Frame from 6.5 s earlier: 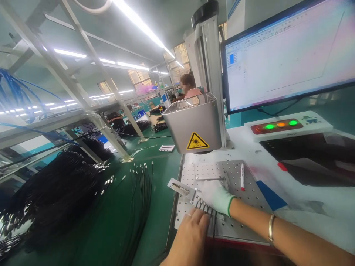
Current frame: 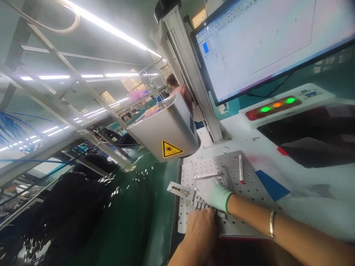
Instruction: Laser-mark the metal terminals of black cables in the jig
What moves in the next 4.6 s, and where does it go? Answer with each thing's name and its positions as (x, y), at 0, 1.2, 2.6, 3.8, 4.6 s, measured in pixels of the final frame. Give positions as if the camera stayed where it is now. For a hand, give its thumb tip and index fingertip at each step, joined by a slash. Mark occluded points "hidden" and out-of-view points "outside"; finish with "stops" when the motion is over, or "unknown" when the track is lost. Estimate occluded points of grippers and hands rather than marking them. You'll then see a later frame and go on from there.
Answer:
bunch of black cables with metal terminals: (204, 211) hidden hidden (212, 223) (213, 223)

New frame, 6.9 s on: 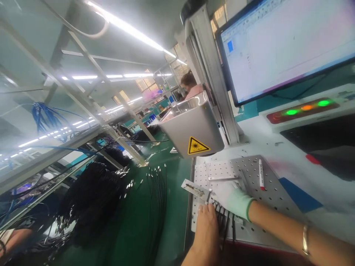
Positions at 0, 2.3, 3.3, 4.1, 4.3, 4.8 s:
left hand: (211, 221)/(214, 212) (201, 215)/(209, 210) (218, 223)/(220, 209) (211, 217)/(220, 213) (214, 216)/(221, 211) (219, 218)/(223, 206)
right hand: (213, 192)/(216, 194) (211, 190)/(214, 191) (210, 189)/(216, 190) (215, 188)/(214, 181) (212, 186)/(218, 186) (211, 189)/(215, 191)

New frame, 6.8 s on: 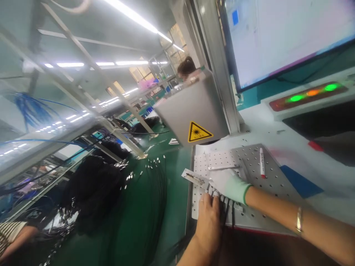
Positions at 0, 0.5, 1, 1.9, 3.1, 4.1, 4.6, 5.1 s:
bunch of black cables with metal terminals: (225, 212) (224, 212) (224, 210) (220, 212) (221, 205) (211, 208) (216, 216) (221, 213)
left hand: (215, 211)/(218, 201) (211, 207)/(217, 202) (214, 206)/(218, 194) (204, 202)/(206, 197) (217, 211)/(223, 208) (228, 218)/(230, 203) (187, 198)/(190, 191) (206, 202)/(210, 203)
right hand: (213, 182)/(215, 185) (209, 174)/(208, 168) (210, 180)/(208, 172) (210, 181)/(215, 181) (212, 182)/(213, 180) (206, 181)/(212, 180) unknown

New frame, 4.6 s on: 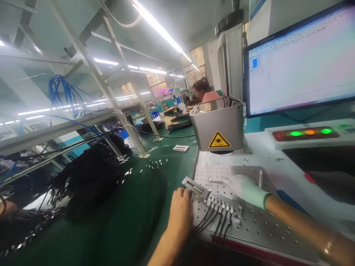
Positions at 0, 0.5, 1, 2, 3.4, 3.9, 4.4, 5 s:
hinged metal jig: (209, 197) (208, 195) (207, 195) (208, 193) (212, 198) (221, 203) (226, 190) (226, 188)
bunch of black cables with metal terminals: (214, 222) (220, 220) (224, 219) (217, 214) (215, 222) (214, 223) (227, 212) (229, 209)
left hand: (189, 200)/(191, 195) (207, 208)/(210, 210) (217, 220)/(219, 218) (220, 231)/(221, 215) (199, 184)/(195, 174) (201, 249)/(200, 229) (219, 234)/(221, 221) (226, 233)/(224, 218)

